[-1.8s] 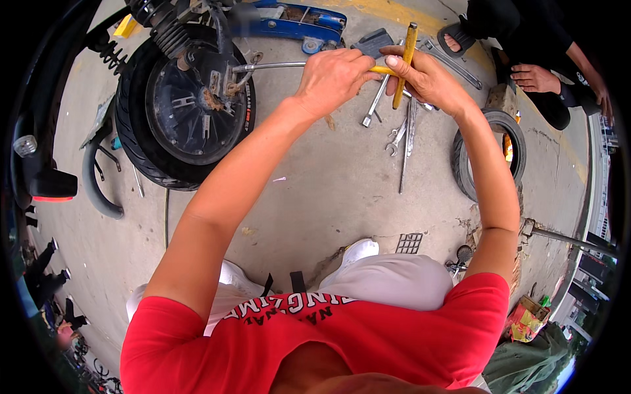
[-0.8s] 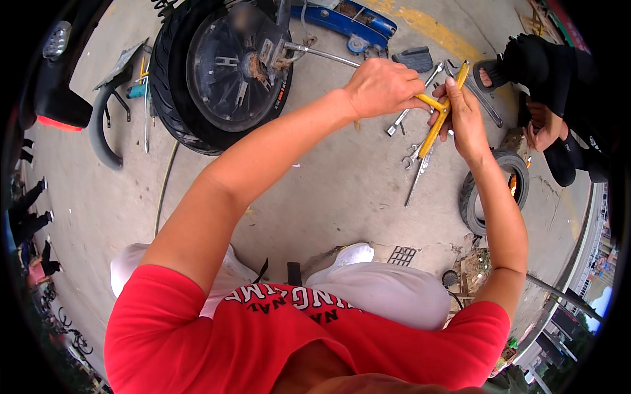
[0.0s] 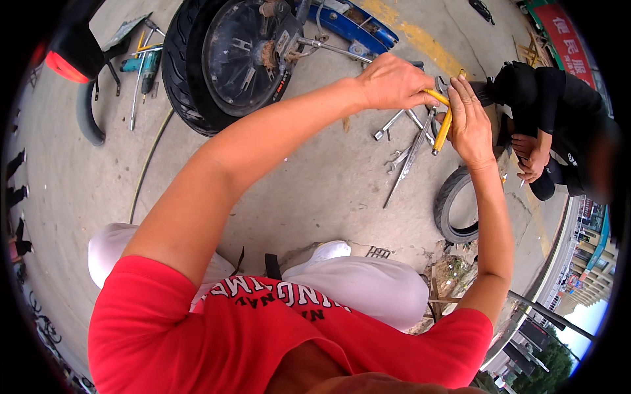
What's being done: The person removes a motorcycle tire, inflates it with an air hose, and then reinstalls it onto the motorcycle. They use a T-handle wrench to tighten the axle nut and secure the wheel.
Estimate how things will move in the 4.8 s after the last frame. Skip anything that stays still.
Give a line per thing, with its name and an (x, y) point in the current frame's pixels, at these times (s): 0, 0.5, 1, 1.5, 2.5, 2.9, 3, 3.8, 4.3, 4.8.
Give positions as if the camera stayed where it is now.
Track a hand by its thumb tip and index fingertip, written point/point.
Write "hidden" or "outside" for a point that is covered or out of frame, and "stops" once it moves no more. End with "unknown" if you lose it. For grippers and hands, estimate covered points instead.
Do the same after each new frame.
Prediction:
left hand: (434, 104)/(416, 89) (435, 93)/(416, 80) (434, 98)/(417, 85) (432, 98)/(414, 85) (426, 94)/(411, 81) (425, 93)/(411, 81) (426, 95)/(411, 83) (420, 101)/(407, 84) stops
right hand: (444, 107)/(451, 86) (452, 73)/(440, 98) (450, 108)/(448, 80) (452, 85)/(436, 102) (449, 112)/(444, 82) (454, 79)/(438, 90) (457, 86)/(457, 74) (453, 96)/(439, 105) (457, 93)/(442, 109) (430, 111)/(429, 89)

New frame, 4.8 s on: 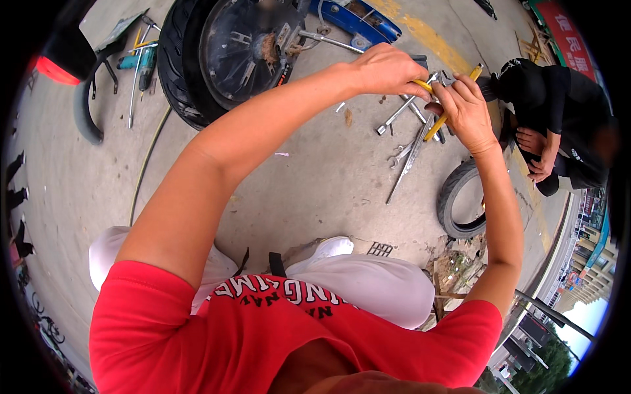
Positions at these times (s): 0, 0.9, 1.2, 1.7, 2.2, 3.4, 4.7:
yellow T-handle socket wrench: (394, 66) (393, 73) (392, 74) (393, 67) (389, 69) (414, 139) (345, 170)
left hand: (425, 99)/(411, 81) (449, 143)/(462, 102) (448, 144)/(462, 101) (459, 122)/(469, 106) (459, 120)/(460, 108) (323, 97)/(299, 62) (294, 97)/(270, 61)
right hand: (435, 106)/(434, 84) (425, 107)/(429, 93) (421, 111)/(426, 97) (425, 102)/(433, 86) (418, 109)/(423, 90) (426, 164)/(414, 158) (358, 187)/(355, 188)

